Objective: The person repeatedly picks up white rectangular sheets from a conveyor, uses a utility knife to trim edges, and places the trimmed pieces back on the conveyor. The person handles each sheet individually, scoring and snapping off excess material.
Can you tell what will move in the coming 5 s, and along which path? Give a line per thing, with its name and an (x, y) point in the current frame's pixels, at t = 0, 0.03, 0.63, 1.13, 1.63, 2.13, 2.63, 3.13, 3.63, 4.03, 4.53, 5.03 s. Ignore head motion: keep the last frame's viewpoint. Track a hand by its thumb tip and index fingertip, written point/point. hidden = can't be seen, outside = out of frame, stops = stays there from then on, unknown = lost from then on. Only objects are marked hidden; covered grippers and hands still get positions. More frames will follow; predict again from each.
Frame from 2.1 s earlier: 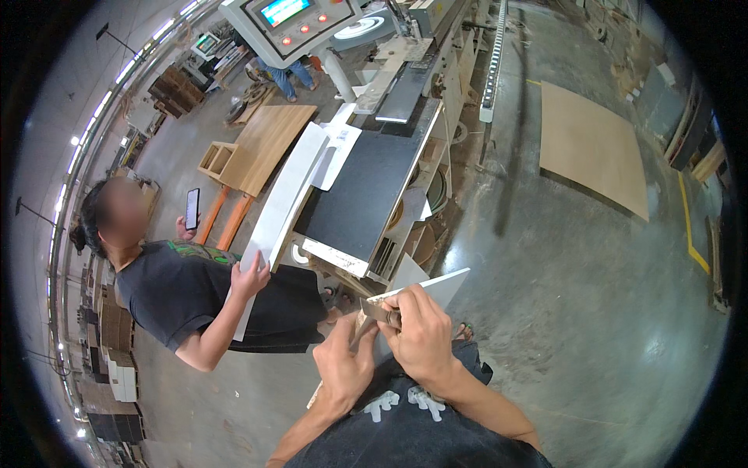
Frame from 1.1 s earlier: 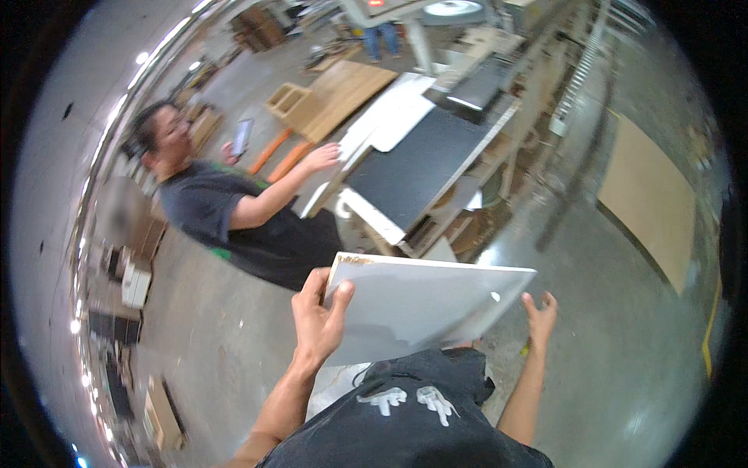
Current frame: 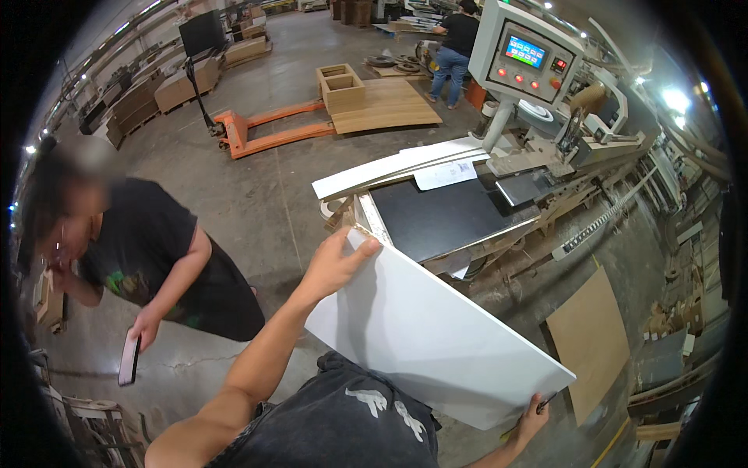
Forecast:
white rectangular panel: (427, 333) (426, 333) (433, 334) (423, 330) (380, 363) (350, 334) (324, 268) (326, 259) (338, 264) (343, 269) (343, 265) (347, 262)
yellow utility knife: (528, 419) (526, 421) (532, 420) (513, 420) (397, 423) (367, 394) (343, 307) (346, 279) (364, 270) (369, 264) (371, 255) (362, 398)
long narrow white board: (392, 167) (392, 167) (392, 167) (397, 170) (402, 170) (400, 168) (396, 167) (367, 174) stops
left hand: (375, 242)/(365, 239) (379, 243)/(367, 238) (380, 241)/(373, 237) (331, 209)/(325, 200) (341, 181)/(348, 175) (333, 185)/(341, 171) (331, 202)/(335, 178) (239, 303)/(236, 288) (233, 380)/(223, 371) (253, 382)/(244, 377) (260, 387)/(253, 385) (312, 322)/(314, 315)
right hand: (539, 392)/(535, 392) (539, 394)/(534, 394) (541, 393)/(540, 395) (490, 393)/(508, 391) (382, 402)/(391, 405) (349, 377)/(359, 376) (325, 295)/(334, 271) (331, 265)/(335, 256) (348, 260)/(350, 262) (359, 261)/(362, 255) (363, 252)/(366, 244) (350, 385)/(359, 388)

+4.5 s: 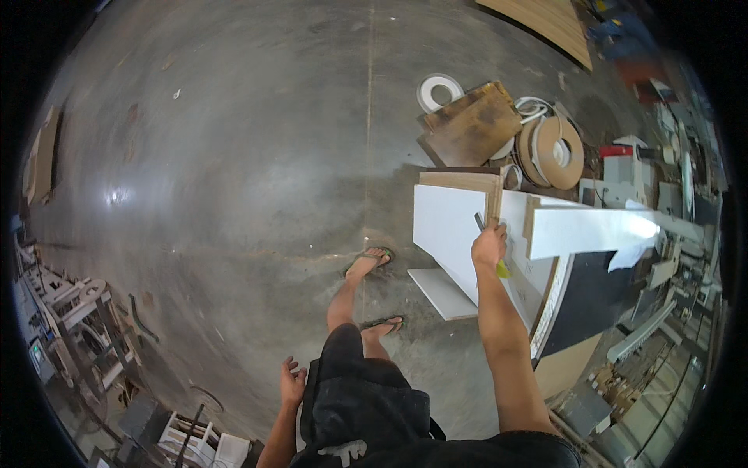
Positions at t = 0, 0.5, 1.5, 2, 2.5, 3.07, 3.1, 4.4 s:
white rectangular panel: (443, 294) (443, 294) (468, 400) (515, 443) (541, 340) (553, 318) (548, 319) (542, 356)
yellow utility knife: (491, 246) (411, 400) (415, 437) outside (422, 405) (425, 387) (416, 388) (476, 388)
left hand: (303, 370)/(290, 357) (390, 317)/(392, 302) (472, 395)/(477, 375) (593, 387)/(618, 330) (605, 299)/(615, 273) (569, 337)/(578, 335) (568, 336)/(575, 335) (567, 379)/(572, 357)
right hand: (483, 235)/(491, 226) (404, 387)/(409, 385) (444, 430)/(440, 428) (483, 467)/(485, 460) (445, 397)/(438, 394) (445, 376)/(441, 370) (434, 379)/(432, 374) (483, 396)/(486, 380)

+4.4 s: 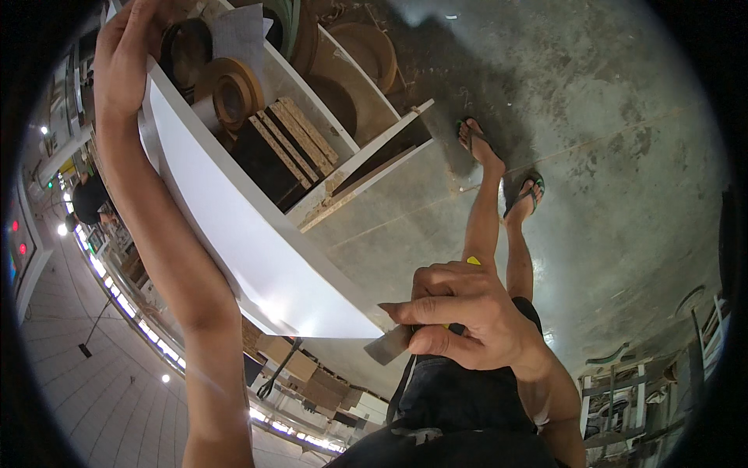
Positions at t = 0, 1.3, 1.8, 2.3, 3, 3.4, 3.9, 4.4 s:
white rectangular panel: (234, 228) (231, 230) (235, 228) (233, 229) (236, 225) (243, 201) (228, 197) (227, 210)
yellow utility knife: (430, 314) (421, 304) (429, 302) (422, 301) (441, 268) (473, 246) (482, 221) (463, 172)
right hand: (404, 353)/(389, 313) (393, 353)/(389, 314) (398, 352)/(390, 314) (391, 351)/(390, 313) (405, 352)/(389, 291) (435, 305)/(430, 290) (446, 306)/(462, 299) (466, 258)/(476, 237)

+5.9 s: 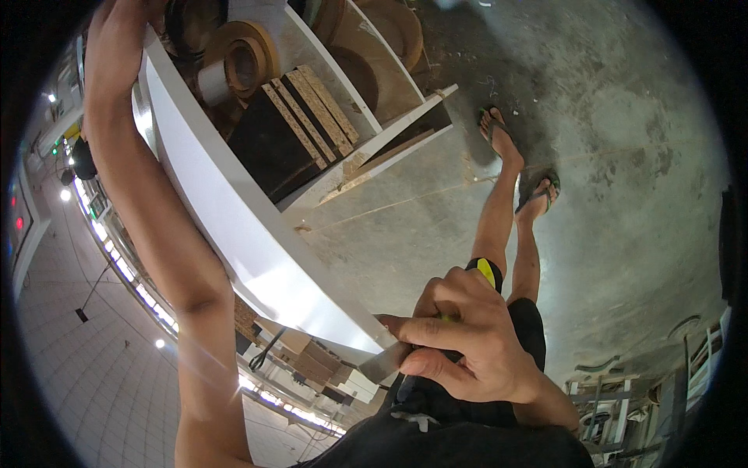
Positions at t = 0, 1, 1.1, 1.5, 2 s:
yellow utility knife: (442, 318) (425, 301) (425, 290) (428, 300) (421, 283)
right hand: (394, 372)/(389, 336) (389, 369)/(379, 324) (392, 365)/(382, 321) (394, 371)/(383, 327) (394, 360)/(383, 320)

